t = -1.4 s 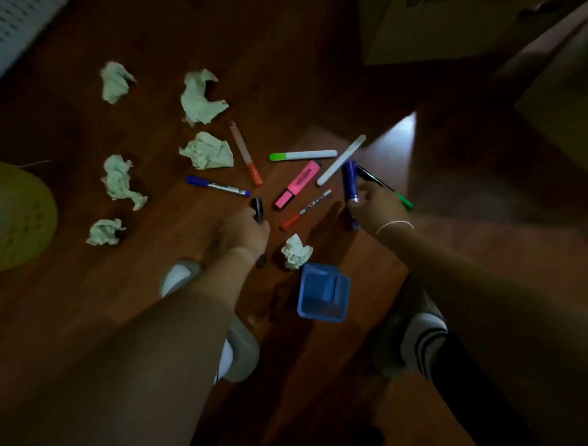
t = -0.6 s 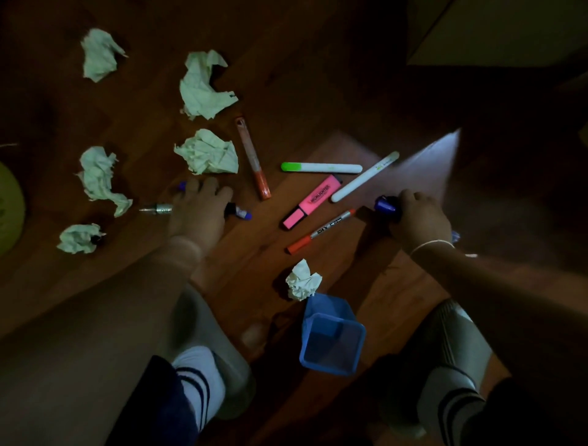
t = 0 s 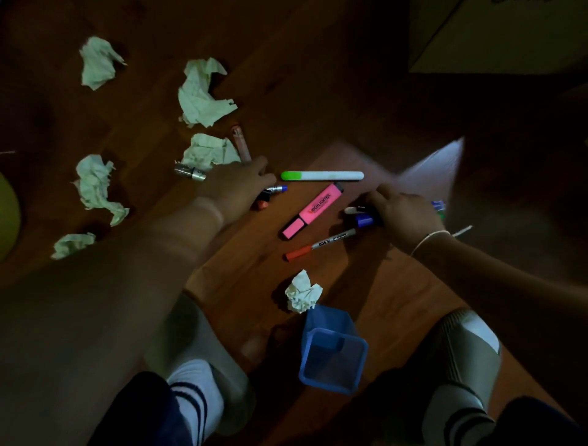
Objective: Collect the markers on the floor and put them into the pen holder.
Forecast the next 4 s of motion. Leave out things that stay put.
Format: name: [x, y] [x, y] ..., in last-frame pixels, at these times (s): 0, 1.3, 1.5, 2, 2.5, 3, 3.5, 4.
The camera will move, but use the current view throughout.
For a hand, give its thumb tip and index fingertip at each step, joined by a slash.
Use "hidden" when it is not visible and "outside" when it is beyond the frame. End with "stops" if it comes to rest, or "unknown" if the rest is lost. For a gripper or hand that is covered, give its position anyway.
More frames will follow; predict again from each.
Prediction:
bunch of markers (pink, orange, blue, black): [253, 187] [313, 214] [312, 223] [298, 206] [297, 324] [323, 342] [312, 353] [317, 371]
bunch of markers (blue, green, red, white): [386, 214] [362, 244] [354, 251] [393, 230] [449, 355] [414, 364] [375, 371] [348, 361]
left hand: [253, 192]/[271, 178] [320, 224]/[320, 193] [314, 232]/[320, 203] [302, 225]/[293, 208] [326, 319]/[306, 304] [351, 339]/[336, 345] [336, 353]/[331, 353] [307, 360]/[313, 326]
right hand: [375, 212]/[366, 194] [363, 249]/[348, 233] [363, 268]/[346, 248] [381, 246]/[388, 229] [408, 336]/[417, 337] [375, 350]/[386, 344] [342, 359]/[354, 343] [352, 363]/[357, 331]

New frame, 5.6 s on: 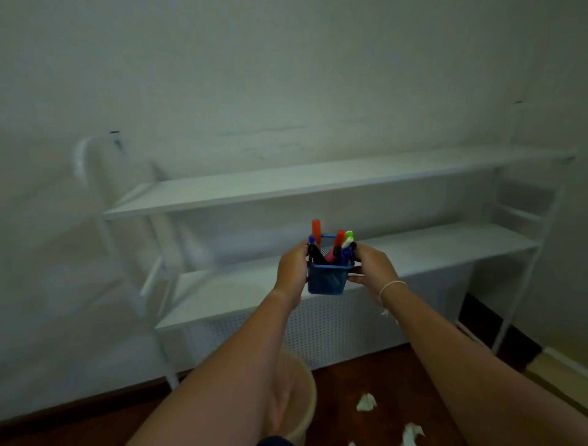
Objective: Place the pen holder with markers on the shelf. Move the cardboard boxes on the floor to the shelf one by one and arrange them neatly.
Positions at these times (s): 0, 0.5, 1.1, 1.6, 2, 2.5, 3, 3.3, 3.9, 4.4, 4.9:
bunch of markers (pink, orange, blue, black): [319, 250] [208, 260] [183, 261] stops
bunch of markers (blue, green, red, white): [345, 249] [230, 258] [201, 257] stops
blue mesh pen holder: [328, 274] [224, 282] [200, 281] stops
left hand: [315, 240]/[330, 245] [202, 255]/[215, 256] [179, 260]/[191, 259] [177, 259]/[187, 260] [181, 271]/[194, 269] [278, 297]/[286, 296] [558, 349]/[575, 362] outside outside outside outside
right hand: [351, 251]/[340, 254] [236, 261]/[227, 262] [206, 262]/[197, 266] [212, 258]/[212, 260] [253, 258]/[249, 263] [354, 299]/[352, 293] outside outside outside outside outside

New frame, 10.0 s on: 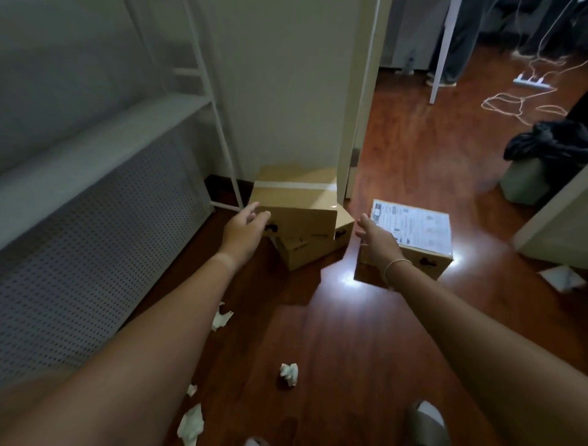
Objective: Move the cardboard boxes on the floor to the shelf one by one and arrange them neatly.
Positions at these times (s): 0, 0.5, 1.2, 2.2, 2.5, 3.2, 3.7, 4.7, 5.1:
plain cardboard box with white tape: [294, 200] [294, 200] [296, 194] [295, 194] [298, 202] [263, 115] hidden hidden hidden
left hand: [267, 208]/[258, 199] [279, 161]/[270, 159] [312, 199]/[288, 211] [296, 206]/[287, 212] [296, 209]/[287, 221] [227, 130]/[228, 136] unknown
right hand: [361, 214]/[353, 223] [360, 152]/[355, 169] [347, 171]/[347, 173] [328, 181]/[333, 182] [330, 199]/[335, 199] [312, 97]/[319, 107] outside unknown

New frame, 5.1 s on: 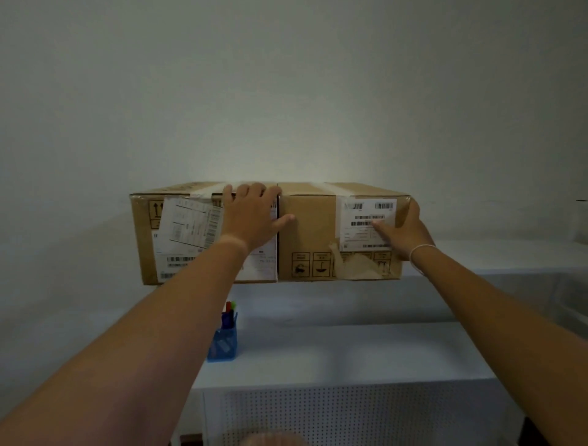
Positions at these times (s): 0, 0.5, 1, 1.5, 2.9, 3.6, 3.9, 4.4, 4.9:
cardboard box with clear tape and handwriting: outside outside outside outside outside outside outside outside [511, 252]
left hand: [292, 214]/[277, 190] [388, 213]/[373, 195] outside outside outside outside outside outside [476, 182]/[463, 204]
right hand: [372, 221]/[400, 201] [460, 246]/[491, 232] outside outside outside outside unknown

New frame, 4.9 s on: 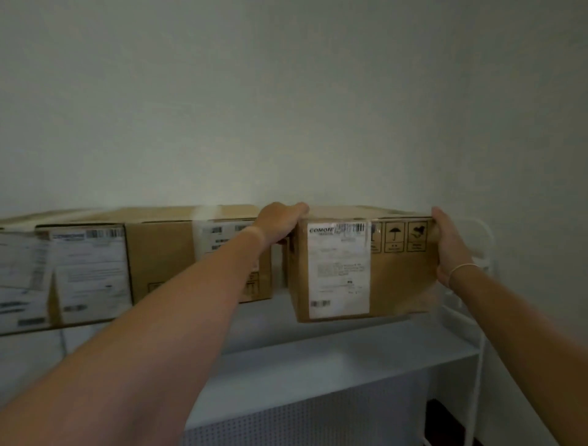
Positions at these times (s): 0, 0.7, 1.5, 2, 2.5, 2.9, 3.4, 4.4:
cardboard box with clear tape and handwriting: [363, 263] [328, 251] [335, 245] stops
left hand: [312, 205]/[304, 224] [287, 226]/[273, 211] [357, 221]/[348, 211] outside outside outside outside outside
right hand: [429, 208]/[405, 225] [383, 205]/[375, 215] [458, 228]/[449, 238] outside unknown

